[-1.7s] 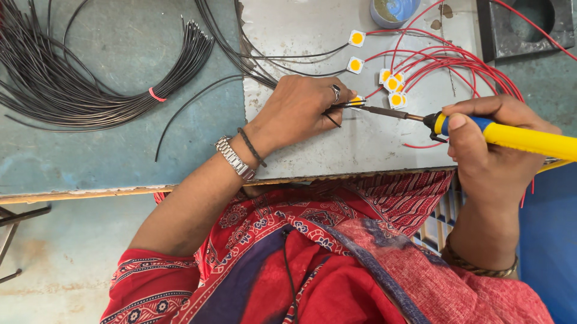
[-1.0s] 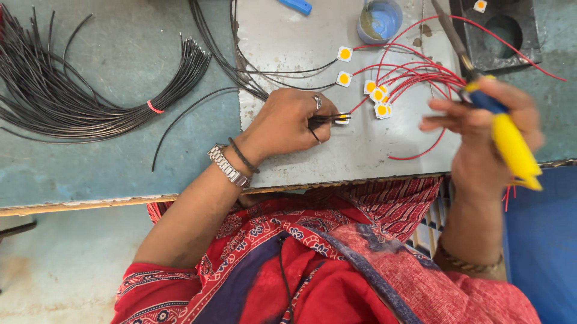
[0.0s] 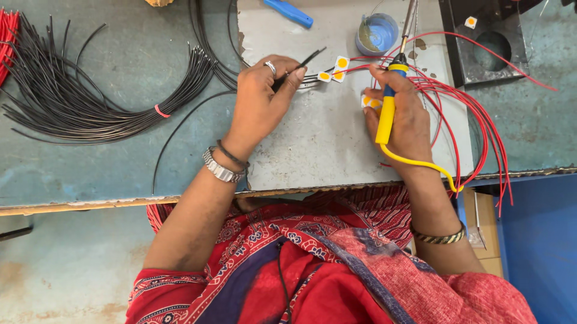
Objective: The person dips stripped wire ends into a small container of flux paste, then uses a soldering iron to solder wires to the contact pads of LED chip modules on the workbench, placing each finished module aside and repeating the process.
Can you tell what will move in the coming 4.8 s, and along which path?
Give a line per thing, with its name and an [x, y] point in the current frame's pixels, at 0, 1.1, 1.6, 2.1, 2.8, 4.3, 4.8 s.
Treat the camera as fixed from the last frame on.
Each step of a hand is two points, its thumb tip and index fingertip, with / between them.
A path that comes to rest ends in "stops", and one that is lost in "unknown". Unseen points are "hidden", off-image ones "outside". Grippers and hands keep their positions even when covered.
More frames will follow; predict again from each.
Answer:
yellow and blue soldering iron: [392, 86] [382, 94] [380, 97] [391, 101] [499, 129] [445, 136] [445, 132]
small bunch of black wires: [233, 83] [261, 101] [261, 98] [266, 99] [270, 98] stops
white and yellow LED module: [370, 103] [348, 114] [343, 116] [343, 118] [347, 116] stops
left hand: [302, 70]/[301, 64] [324, 124]/[321, 118] [322, 128]/[323, 120] [323, 137]/[332, 118] [325, 134]/[337, 115] [327, 135]/[329, 123] [326, 134]/[330, 121]
right hand: [368, 106]/[380, 74] [351, 121]/[370, 79] [347, 126]/[368, 80] [358, 124]/[381, 84] [511, 134]/[502, 125] [423, 130]/[423, 123] [422, 125]/[425, 121]

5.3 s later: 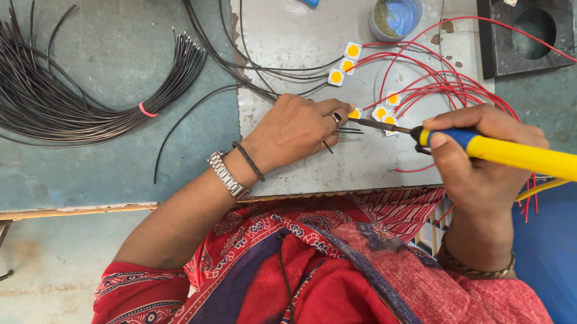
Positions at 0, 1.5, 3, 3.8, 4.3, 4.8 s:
yellow and blue soldering iron: [464, 142] [377, 132] [337, 123] [351, 113] [400, 125] [469, 146]
small bunch of black wires: [270, 96] hidden [209, 109] [223, 106] [227, 104] [228, 101]
white and yellow LED module: [355, 113] hidden hidden [318, 75] stops
left hand: [332, 135]/[340, 117] [311, 87]/[308, 88] [279, 141]/[277, 135] [290, 141]/[300, 128] [289, 139]/[305, 121] [293, 137]/[305, 122]
right hand: [440, 134]/[440, 128] [353, 152]/[361, 123] [320, 136]/[325, 108] [316, 133]/[334, 101] [362, 133]/[386, 108] [480, 157]/[472, 145]

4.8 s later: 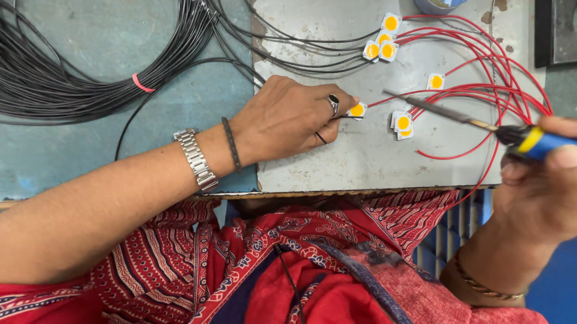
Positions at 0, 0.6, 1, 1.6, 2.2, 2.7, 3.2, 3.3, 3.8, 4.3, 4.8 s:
yellow and blue soldering iron: [539, 143] [499, 146] [496, 146] [497, 144] [488, 150] [526, 144] [529, 115] [493, 97] [420, 102] [428, 103] [413, 113]
small bunch of black wires: [257, 77] [258, 77] [258, 77] [257, 77] [258, 77] [255, 76] [238, 75] [237, 76] [243, 105] [247, 104] [245, 120]
white and yellow LED module: [358, 110] [353, 109] [354, 110] [352, 111] [351, 111] [351, 110] [363, 56] stops
white and yellow LED module: [436, 82] [436, 82] [436, 82] [436, 82] [436, 82] [436, 82] [436, 82] [436, 82] [353, 101] [359, 94] [359, 94]
white and yellow LED module: [403, 122] [403, 122] [403, 122] [403, 122] [403, 122] [403, 122] [403, 122] [403, 122] [372, 120] [368, 114] [353, 119]
left hand: [329, 124]/[346, 106] [329, 122]/[348, 104] [329, 121]/[349, 102] [328, 119]/[346, 105] [327, 120]/[343, 106] [326, 120]/[344, 104] [321, 96]/[324, 83] [325, 91]/[327, 78] [333, 122]/[335, 112] [330, 123]/[348, 111] [341, 142]/[353, 131]
right hand: [556, 156]/[539, 141] [498, 138]/[495, 132] [472, 142]/[475, 136] [475, 132]/[477, 129] [458, 146]/[466, 136] [524, 146]/[526, 137] [495, 111]/[525, 95] [461, 101]/[488, 81] [384, 122]/[416, 95] [370, 121]/[420, 93] [361, 127]/[406, 101]

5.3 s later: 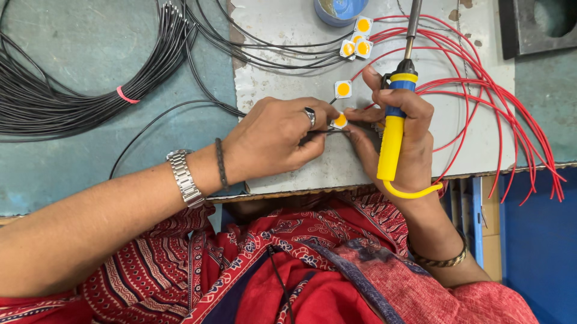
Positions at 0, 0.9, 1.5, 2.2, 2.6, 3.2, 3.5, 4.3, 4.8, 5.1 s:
yellow and blue soldering iron: [397, 110] [529, 161] [474, 163] [455, 181] [469, 172] [462, 171] [478, 168] [414, 123] [389, 133] [394, 142]
small bunch of black wires: [239, 112] [244, 105] [247, 105] [247, 105] [247, 105] [247, 104] [247, 104] [225, 113] [253, 121] [257, 113]
white and yellow LED module: [339, 121] [341, 122] [344, 122] [345, 121] [345, 120] [347, 120] [345, 119] [345, 91] stops
white and yellow LED module: hidden [382, 124] [382, 124] [382, 124] [382, 124] [382, 124] [382, 124] [379, 134] [349, 147] [352, 156]
left hand: [322, 138]/[325, 124] [324, 134]/[331, 119] [324, 134]/[335, 117] [325, 133]/[333, 119] [325, 132]/[331, 122] [323, 134]/[322, 126] [322, 134]/[322, 126] [333, 92]/[316, 94] [311, 149]/[312, 136] [314, 148]/[308, 141]
right hand: [345, 128]/[387, 99] [552, 179]/[533, 163] [459, 156]/[463, 149] [422, 165]/[433, 155] [439, 166]/[445, 158] [427, 162]/[439, 154] [445, 166]/[459, 161] [374, 137]/[403, 114] [342, 143]/[378, 121] [344, 155]/[387, 137]

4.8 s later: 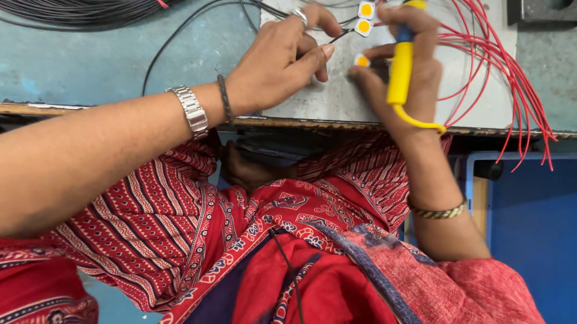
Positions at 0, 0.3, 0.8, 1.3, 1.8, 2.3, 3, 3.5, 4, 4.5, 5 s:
yellow and blue soldering iron: [404, 45] [409, 51] [408, 40] [399, 41] [395, 38] [552, 44] outside outside outside outside outside
small bunch of black wires: [275, 13] [278, 13] [275, 9] [256, 18] [260, 24] [261, 22] [261, 9] stops
white and yellow LED module: [362, 62] [366, 68] [357, 58] [351, 56] [346, 55] stops
left hand: [328, 50]/[330, 41] [329, 60]/[323, 56] [330, 65]/[326, 61] [325, 60]/[320, 55] [329, 67]/[335, 55] [329, 67]/[334, 57] [326, 65]/[324, 53] [326, 64]/[321, 55] [328, 64]/[321, 55] [328, 64]/[319, 55] [328, 64]/[328, 52]
right hand: [355, 67]/[397, 21] [356, 77]/[405, 34] [360, 67]/[403, 25] [359, 65]/[390, 18] [354, 60]/[387, 16] [562, 76]/[550, 46] outside outside outside outside outside

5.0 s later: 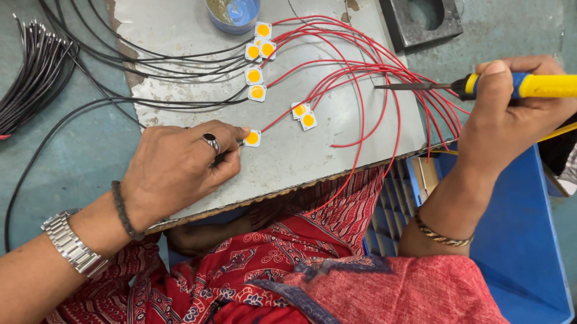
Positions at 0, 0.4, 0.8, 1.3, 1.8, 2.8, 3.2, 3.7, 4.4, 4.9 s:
yellow and blue soldering iron: [509, 86] [513, 73] [515, 71] [480, 77] [469, 99] [439, 119] [427, 126] [419, 142] [386, 141] [382, 137]
small bunch of black wires: [140, 124] [141, 125] [141, 125] [149, 127] [153, 139] [157, 131] [157, 131] [158, 129] [159, 130] [162, 130]
white and yellow LED module: [252, 138] [252, 138] [253, 139] [256, 141] [260, 152] [263, 145] stops
left hand: [238, 154]/[233, 142] [238, 152]/[236, 141] [239, 153]/[234, 144] [242, 152]/[243, 141] [245, 159]/[236, 153] [248, 153]/[240, 146] [248, 152]/[243, 144] [248, 154]/[248, 141] stops
right hand: [499, 73]/[506, 78] [501, 65]/[497, 69] [505, 62]/[497, 67] [508, 91]/[501, 118] [497, 119]/[475, 141] [453, 119]/[440, 121] [438, 123]/[426, 130] [398, 132]/[405, 129] [362, 134]/[373, 131] [355, 131]/[366, 128]

